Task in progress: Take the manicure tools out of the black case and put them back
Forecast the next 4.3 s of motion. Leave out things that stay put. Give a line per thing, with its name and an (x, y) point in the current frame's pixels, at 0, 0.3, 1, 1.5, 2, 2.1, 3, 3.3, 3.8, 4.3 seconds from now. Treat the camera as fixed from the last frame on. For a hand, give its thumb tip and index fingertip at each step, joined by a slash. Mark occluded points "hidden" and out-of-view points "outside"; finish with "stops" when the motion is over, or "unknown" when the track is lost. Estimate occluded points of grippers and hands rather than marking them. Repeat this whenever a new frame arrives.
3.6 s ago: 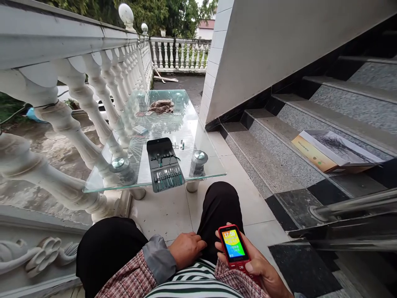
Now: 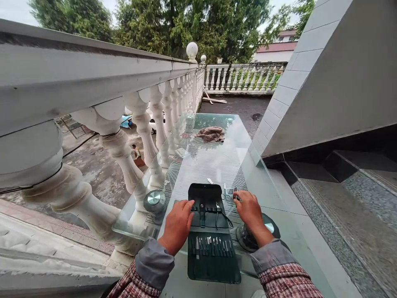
silver nail clipper: (236, 197) (240, 201) (236, 200) (224, 203) (225, 202) (223, 202) (219, 216) stops
silver nail clipper: (235, 190) (235, 190) (235, 190) (235, 190) (235, 190) (235, 190) (235, 190) (235, 190) (235, 191) (242, 201)
left hand: (191, 213)/(195, 203) (196, 220)/(197, 204) (197, 223)/(198, 209) (200, 228)/(199, 212) stops
right hand: (237, 199)/(233, 195) (242, 205)/(237, 196) (236, 206)/(233, 197) (223, 205)/(225, 200) (225, 200)/(227, 197) (223, 200)/(225, 197) (219, 205)/(219, 211) (220, 206)/(219, 211) (235, 200)/(230, 194) (242, 204)/(240, 199)

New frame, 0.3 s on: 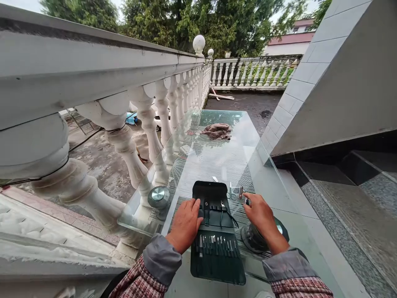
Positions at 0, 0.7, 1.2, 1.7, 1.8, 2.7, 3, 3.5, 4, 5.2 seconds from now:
silver nail clipper: (246, 200) (242, 200) (229, 202) (230, 201) (228, 201) (223, 214) stops
silver nail clipper: (241, 191) (241, 191) (241, 191) (241, 191) (241, 191) (241, 191) (241, 191) (241, 190) (248, 200) (245, 200)
left hand: (200, 217)/(201, 201) (201, 221)/(202, 207) (203, 225)/(203, 210) stops
right hand: (248, 205)/(243, 195) (242, 205)/(238, 196) (228, 204)/(230, 198) (230, 199)/(232, 196) (228, 199)/(230, 196) (224, 203)/(223, 209) (225, 204)/(224, 210) (240, 199)/(236, 193) (248, 203)/(246, 198) (247, 202)/(243, 191)

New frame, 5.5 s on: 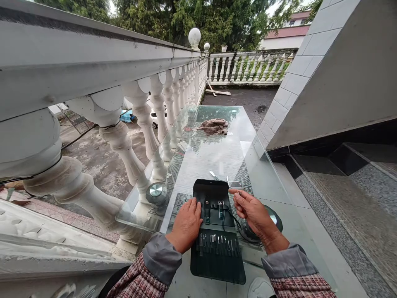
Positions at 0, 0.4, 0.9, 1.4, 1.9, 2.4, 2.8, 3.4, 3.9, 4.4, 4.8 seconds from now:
silver nail clipper: (236, 192) (229, 195) (219, 202) (216, 201) (217, 202) (216, 204) (215, 207) (215, 208) (218, 207) stops
right hand: (234, 194)/(230, 191) (228, 195)/(225, 195) (218, 190)/(218, 186) (215, 191)/(217, 188) (217, 192)/(217, 189) (217, 192)/(214, 194) (217, 194)/(214, 197) (216, 195)/(215, 203) (229, 191)/(223, 187) (235, 186)/(228, 182) (234, 195)/(234, 196)

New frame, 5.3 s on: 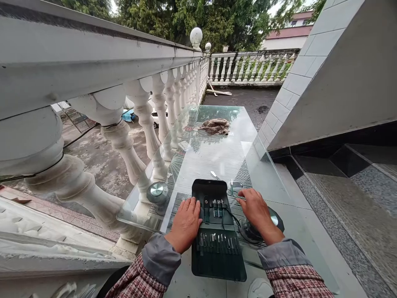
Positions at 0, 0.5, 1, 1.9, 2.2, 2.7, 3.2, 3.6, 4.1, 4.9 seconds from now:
small green-handled scissors: (233, 190) (238, 195) (220, 205) (212, 220) (219, 220) (216, 224) (213, 221) (212, 217) (212, 216) (208, 217)
left hand: (201, 218)/(199, 202) (201, 219)/(200, 202) (199, 206)/(202, 202) (209, 218)/(210, 216) (204, 216)/(207, 213) (202, 217)/(206, 209) (202, 220)/(206, 210) (202, 222)/(206, 210) (204, 223)/(206, 210) (206, 226)/(206, 213)
right hand: (239, 198)/(238, 197) (238, 198)/(238, 202) (225, 219)/(221, 221) (219, 233)/(214, 238) (228, 231)/(229, 239) (224, 235)/(225, 242) (221, 229)/(221, 236) (218, 225)/(218, 229) (216, 224)/(212, 222) (211, 225)/(211, 226)

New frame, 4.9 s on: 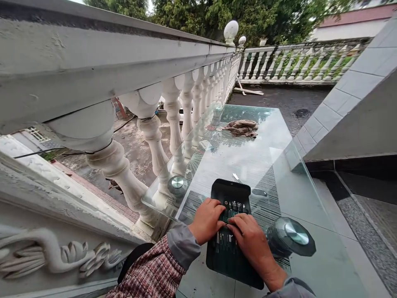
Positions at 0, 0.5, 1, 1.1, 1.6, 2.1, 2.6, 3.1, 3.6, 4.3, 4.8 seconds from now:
metal nail file: (237, 178) (237, 178) (237, 178) (237, 178) (237, 178) (237, 178) (237, 178) (237, 178) (239, 178) (246, 175) (242, 194)
left hand: (224, 224)/(225, 211) (226, 224)/(227, 207) (229, 224)/(227, 207) (229, 224)/(227, 207) (228, 226)/(226, 206) (228, 224)/(227, 206) (228, 224)/(226, 206) (227, 220)/(226, 206) (227, 216)/(226, 205) (225, 213)/(225, 205) (216, 198)/(218, 196)
right hand: (230, 224)/(230, 225) (254, 220)/(252, 219) (244, 223)/(253, 227) (243, 224)/(251, 227) (246, 224)/(251, 223) (245, 224)/(248, 216) (244, 212)/(241, 200) (260, 190)/(256, 184) (247, 178)/(247, 183) (250, 178)/(249, 179) (244, 197)/(244, 191)

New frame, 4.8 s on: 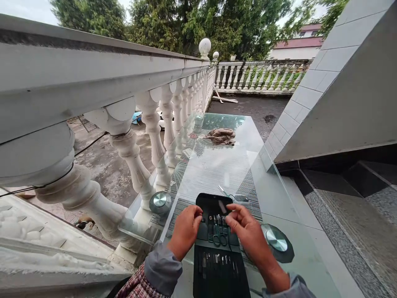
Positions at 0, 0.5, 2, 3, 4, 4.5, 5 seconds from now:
metal nail file: (225, 210) (203, 245) (199, 228) (199, 229) (199, 227) stops
left hand: (200, 218)/(202, 215) (205, 230)/(200, 236) (192, 227)/(199, 215) stops
right hand: (227, 216)/(227, 208) (208, 250)/(206, 251) (199, 237)/(202, 241) (204, 238)/(201, 239) (202, 235)/(203, 237) (202, 235)/(204, 238) (202, 230)/(203, 234)

